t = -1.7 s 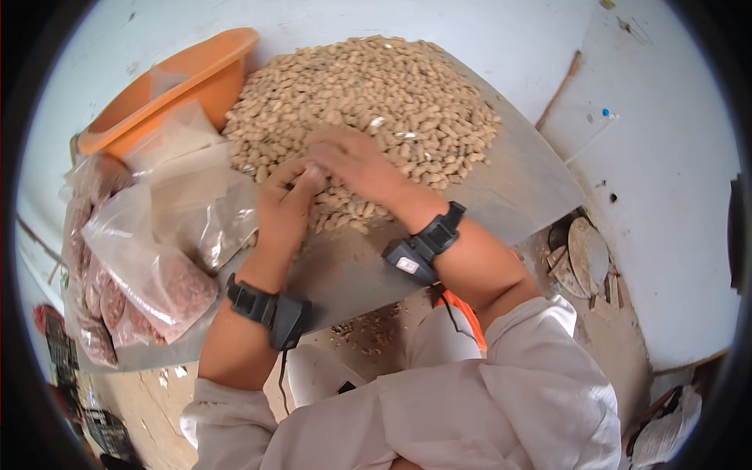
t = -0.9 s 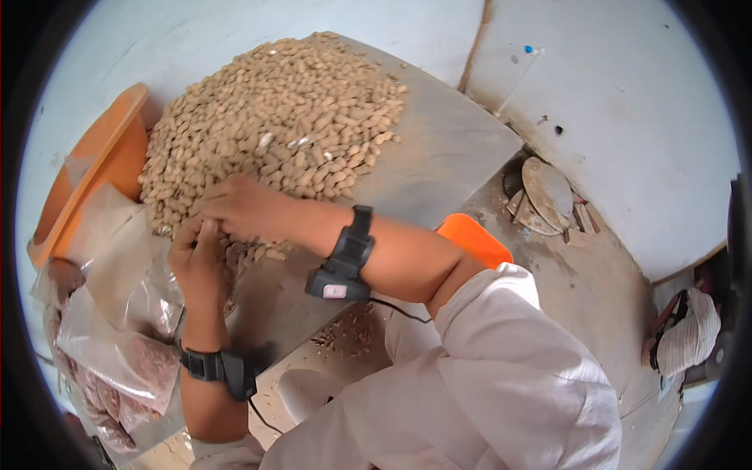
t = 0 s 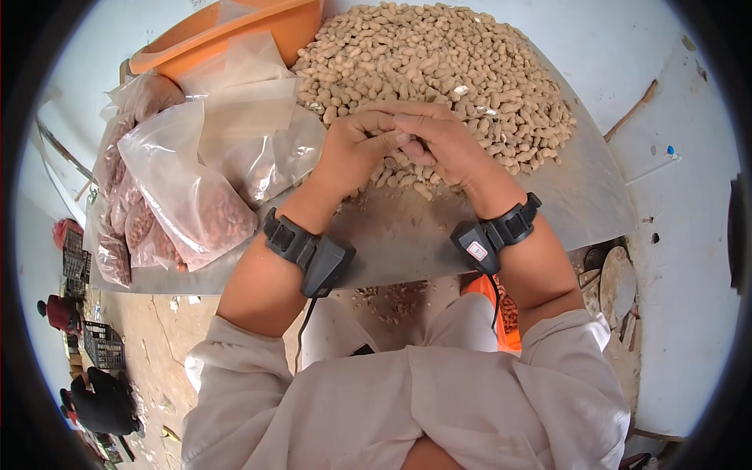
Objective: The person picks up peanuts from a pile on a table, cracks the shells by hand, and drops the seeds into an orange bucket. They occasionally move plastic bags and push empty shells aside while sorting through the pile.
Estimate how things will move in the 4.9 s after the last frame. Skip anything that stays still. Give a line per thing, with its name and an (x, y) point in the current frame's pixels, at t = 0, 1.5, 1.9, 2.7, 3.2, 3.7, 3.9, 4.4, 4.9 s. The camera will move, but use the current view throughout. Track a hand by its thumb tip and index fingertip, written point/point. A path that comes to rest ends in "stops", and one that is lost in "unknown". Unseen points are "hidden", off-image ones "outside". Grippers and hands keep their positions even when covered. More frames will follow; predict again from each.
peanut pod: (402, 133) (401, 113) (415, 151) hidden hidden hidden hidden hidden hidden
peanut pod: hidden hidden hidden (381, 137) (389, 115) (387, 117) (385, 119) (386, 110) (394, 106)
left hand: (406, 134)/(410, 131) (395, 118)/(395, 112) (413, 163)/(415, 148) (372, 99)/(386, 95) (385, 109)/(398, 114) (396, 117)/(399, 123) (391, 123)/(399, 130) (385, 110)/(397, 120) (385, 109)/(395, 102)
right hand: (398, 122)/(375, 113) (410, 102)/(399, 127) (426, 97)/(412, 106) (385, 143)/(380, 135) (398, 122)/(395, 107) (389, 127)/(375, 117) (388, 126)/(376, 117) (392, 114)/(377, 109) (407, 104)/(391, 110)

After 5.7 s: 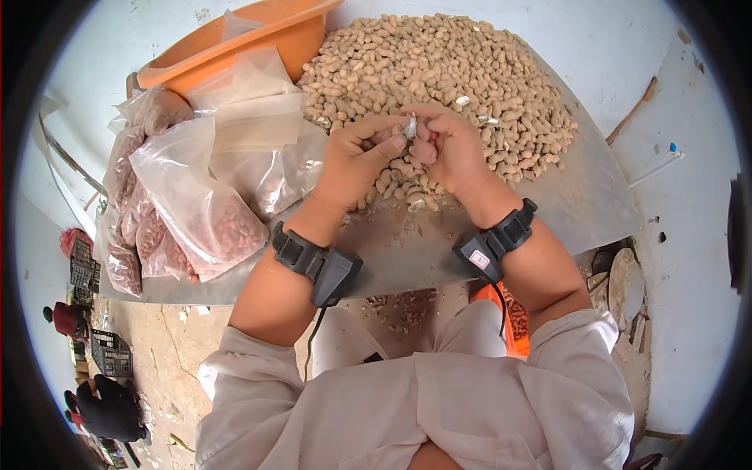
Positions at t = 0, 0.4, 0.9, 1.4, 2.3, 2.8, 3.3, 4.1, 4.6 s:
peanut pod: (410, 127) (424, 223) stops
peanut pod: hidden hidden (381, 135) (396, 127) (400, 118) (395, 123) (410, 192) hidden hidden
left hand: (399, 142)/(406, 125) (361, 106)/(384, 103) (371, 111)/(388, 106) (400, 139)/(398, 131) (394, 123)/(403, 126) (398, 133)/(394, 120) (380, 114)/(392, 107) (390, 126)/(390, 112) (389, 129)/(395, 130)
right hand: (429, 117)/(407, 113) (413, 120)/(399, 122) (388, 145)/(378, 142) (405, 123)/(397, 125) (412, 115)/(401, 114) (414, 125)/(398, 126) (405, 127)/(402, 129) (408, 122)/(396, 112) (394, 130)/(386, 134)

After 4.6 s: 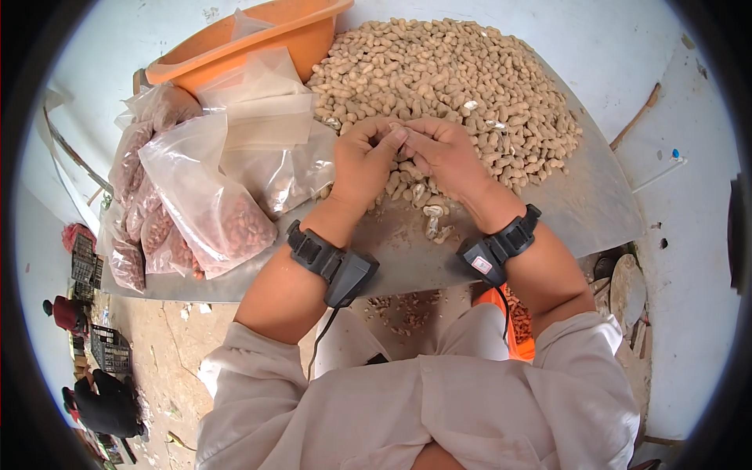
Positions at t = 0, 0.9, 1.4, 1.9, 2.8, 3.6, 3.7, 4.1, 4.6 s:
peanut pod: (398, 128) (423, 131) (409, 134) (393, 157) hidden hidden hidden hidden hidden
left hand: (401, 131)/(406, 132) (412, 140)/(419, 123) (388, 139)/(397, 134) (381, 132)/(389, 134) (352, 117)/(360, 112) (389, 140)/(389, 131) (381, 142)/(383, 134) (376, 133)/(387, 121) (375, 125)/(383, 111)
right hand: (405, 132)/(397, 136) (432, 117)/(417, 125) (419, 120)/(416, 136) (408, 160)/(388, 154) (251, 74)/(260, 79) (142, 143)/(151, 147) (144, 126)/(152, 134) (402, 152)/(399, 147) (415, 147)/(406, 143)

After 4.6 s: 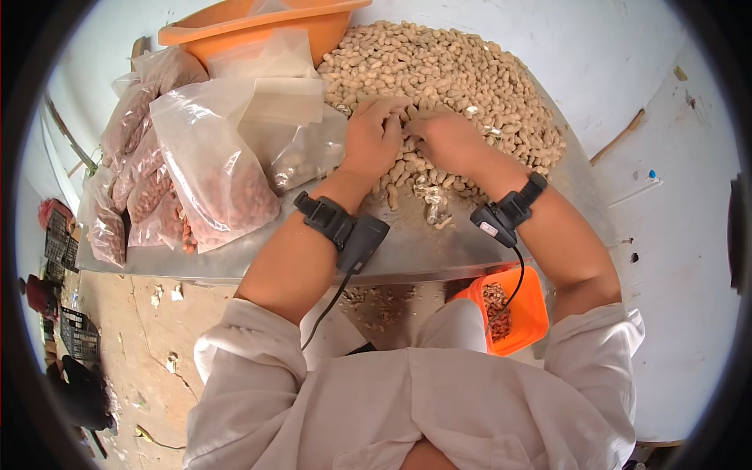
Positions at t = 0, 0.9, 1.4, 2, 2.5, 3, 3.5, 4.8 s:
peanut pod: hidden hidden hidden (425, 122) (430, 129) (431, 120) (445, 122) (424, 158)
left hand: (394, 114)/(404, 102) (402, 120)/(409, 107) (401, 118)/(406, 106) (426, 127)/(427, 117) (428, 126)/(429, 125) (425, 126)/(427, 124) (433, 130)/(438, 121) (421, 144)/(436, 149)
right hand: (424, 139)/(416, 134) (453, 156)/(450, 152) (421, 135)/(416, 130) (439, 125)/(431, 122) (435, 133)/(430, 132) (438, 128)/(429, 133) (450, 121)/(439, 121) (473, 131)/(475, 129)

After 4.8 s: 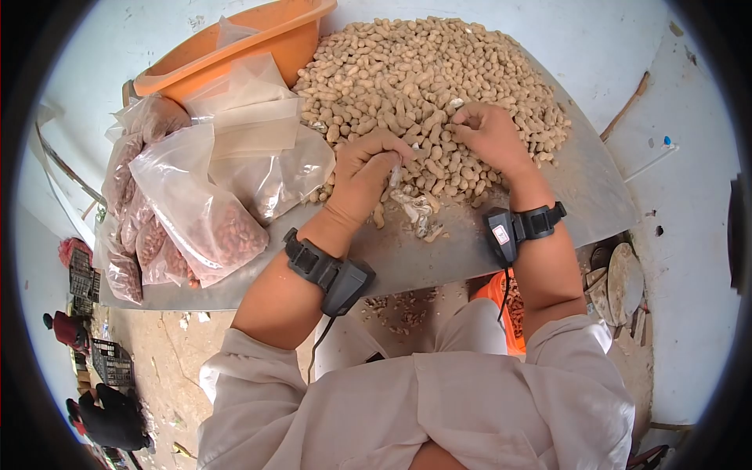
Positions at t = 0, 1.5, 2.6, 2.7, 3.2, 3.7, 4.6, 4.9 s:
peanut pod: hidden (413, 135) (417, 131) (418, 133) (412, 130) (420, 153) hidden hidden
handful of red peanut kernels: hidden hidden (426, 135) (428, 144) (445, 150) hidden hidden hidden
left hand: (390, 156)/(408, 159) (415, 148)/(414, 141) (416, 147)/(416, 128) (416, 149)/(416, 126) (414, 143)/(408, 122) (408, 157)/(417, 154) (412, 148)/(413, 146) (412, 144)/(412, 139)
right hand: (455, 128)/(459, 125) (417, 134)/(413, 132) (431, 120)/(413, 128) (431, 122)/(414, 133) (430, 127)/(422, 138) (441, 170)/(447, 161) (422, 128)/(408, 129) (418, 133)/(406, 134)

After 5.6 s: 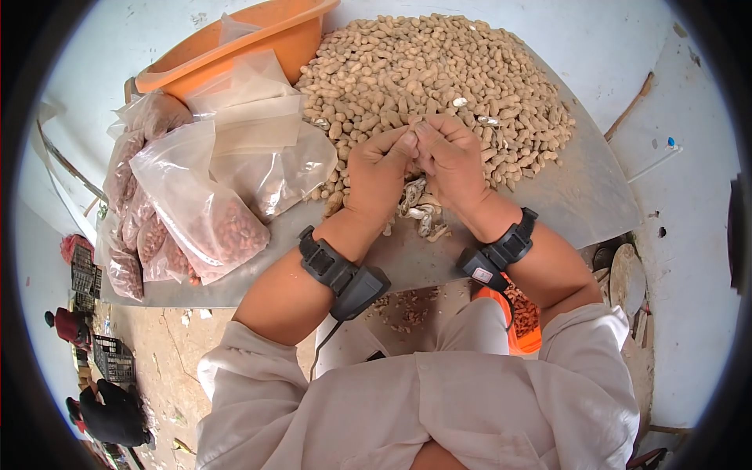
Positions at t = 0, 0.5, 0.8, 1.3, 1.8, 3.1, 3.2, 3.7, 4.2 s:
peanut pod: (414, 128) (410, 124) (419, 125) (422, 130) (394, 123) hidden hidden (422, 175) hidden
left hand: (411, 136)/(421, 134) (403, 130)/(412, 145) (415, 140)/(417, 125) (412, 141)/(415, 124) (406, 135)/(408, 126) (428, 194)/(415, 188) (428, 196)/(417, 193) (422, 188)/(423, 181) (420, 172)/(417, 180)
right hand: (422, 125)/(414, 134) (426, 122)/(409, 120) (434, 118)/(415, 122) (429, 124)/(419, 133) (425, 124)/(408, 121) (124, 124)/(143, 139) (124, 100)/(134, 115) (447, 188)/(438, 183) (450, 196)/(446, 188)

